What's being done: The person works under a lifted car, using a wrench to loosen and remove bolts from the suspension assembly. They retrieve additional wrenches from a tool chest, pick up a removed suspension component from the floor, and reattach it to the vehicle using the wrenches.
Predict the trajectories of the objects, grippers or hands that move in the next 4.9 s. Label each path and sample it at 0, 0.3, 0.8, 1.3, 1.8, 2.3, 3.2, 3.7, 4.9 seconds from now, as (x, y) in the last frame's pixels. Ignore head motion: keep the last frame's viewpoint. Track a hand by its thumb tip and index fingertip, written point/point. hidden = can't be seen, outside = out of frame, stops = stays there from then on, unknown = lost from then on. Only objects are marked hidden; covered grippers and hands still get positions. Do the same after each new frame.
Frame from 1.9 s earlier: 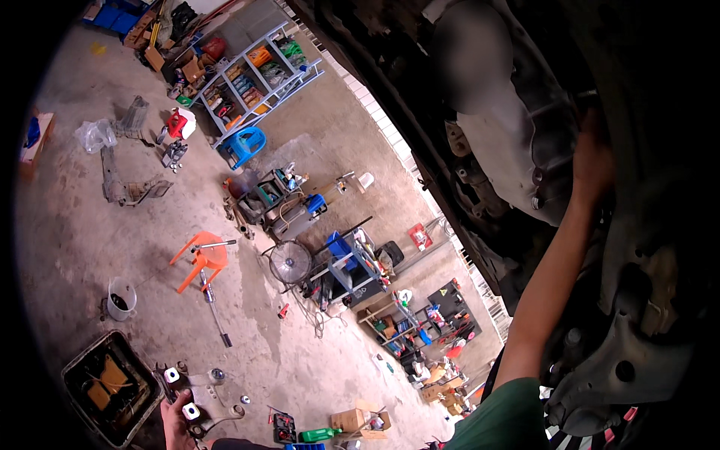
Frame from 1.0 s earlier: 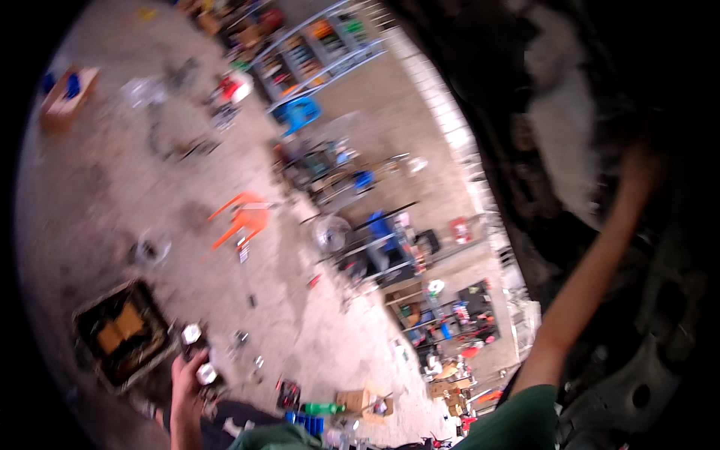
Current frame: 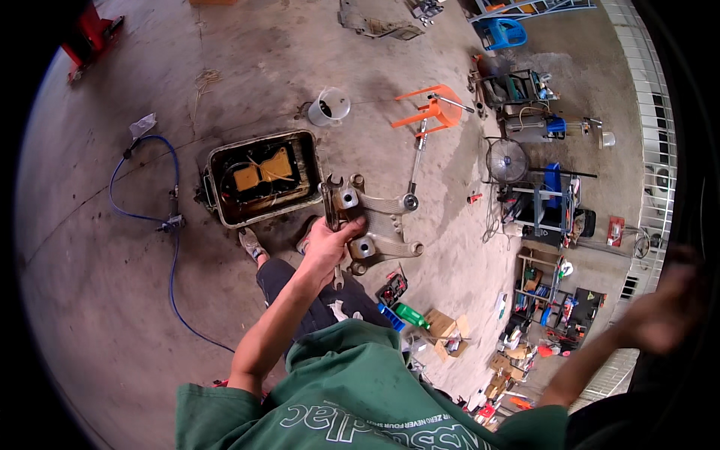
cast metal mounting bracket: (369, 226) (378, 211) (390, 211) (358, 213) (356, 210) (356, 210) (356, 210) (356, 210) hidden
silver combination wrench: (331, 223) (337, 215) (344, 232) (326, 249) (328, 238) (356, 207) (413, 177) (439, 154) (570, 140)
silver combination wrench: (336, 222) (341, 213) (348, 229) (326, 247) (329, 235) (357, 203) (437, 214) (434, 200) (559, 150)
left hand: (362, 217)/(359, 220) (367, 210)/(361, 215) (351, 219)/(354, 227) (326, 240)/(331, 249) (330, 230)/(332, 235) (362, 202)/(363, 201) (425, 180)/(421, 179) (450, 142)/(444, 158) (564, 141)/(555, 143)
right hand: (659, 260)/(682, 249) (403, 230)/(394, 229) (391, 224)/(387, 224) (360, 220)/(355, 222) (357, 224)/(352, 226) (366, 226)/(354, 231) (441, 228)/(441, 227) (452, 202)/(446, 190) (542, 162)/(546, 161)

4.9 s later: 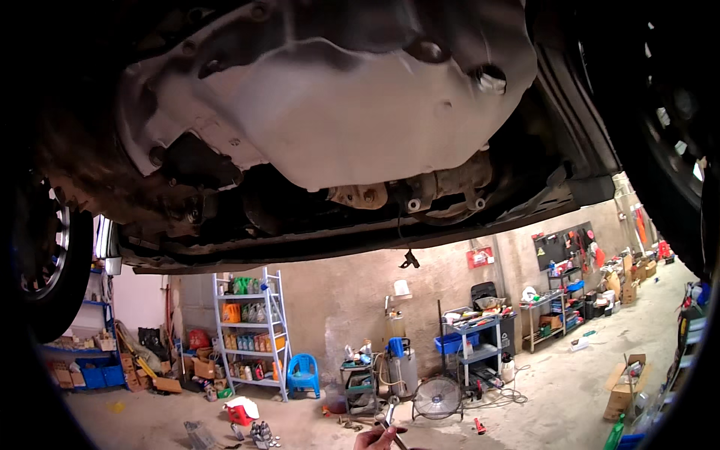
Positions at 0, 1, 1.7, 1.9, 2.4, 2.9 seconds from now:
silver combination wrench: (388, 418) (419, 374) (301, 266) (289, 165) outside (644, 232)
silver combination wrench: (398, 440) outside (337, 247) (316, 123) (356, 23) (508, 227)
left hand: (389, 428)/(393, 436) (425, 404)/(439, 389) (290, 266)/(351, 307) (256, 184)/(346, 175) outside outside

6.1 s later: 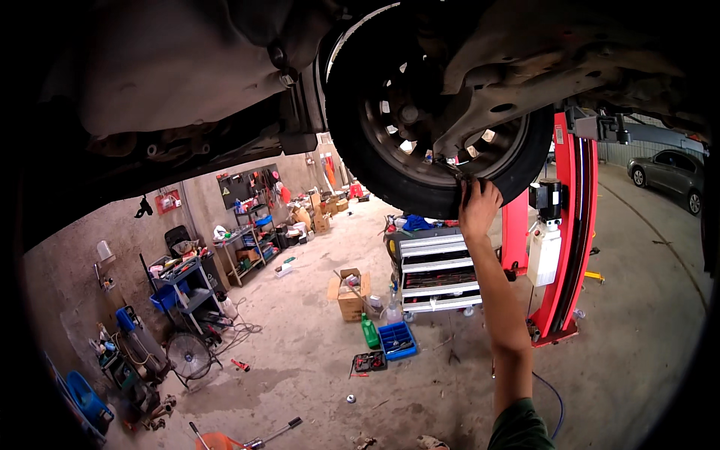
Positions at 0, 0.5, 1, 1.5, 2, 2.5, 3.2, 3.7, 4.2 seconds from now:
silver combination wrench: (464, 174) (462, 165) (455, 161) hidden hidden hidden hidden hidden hidden
silver combination wrench: (452, 170) (448, 170) (433, 162) hidden hidden hidden hidden hidden hidden
right hand: (467, 182)/(475, 178) (457, 182)/(458, 174) (441, 178)/(446, 168) (354, 69)/(352, 70) outside outside outside outside outside

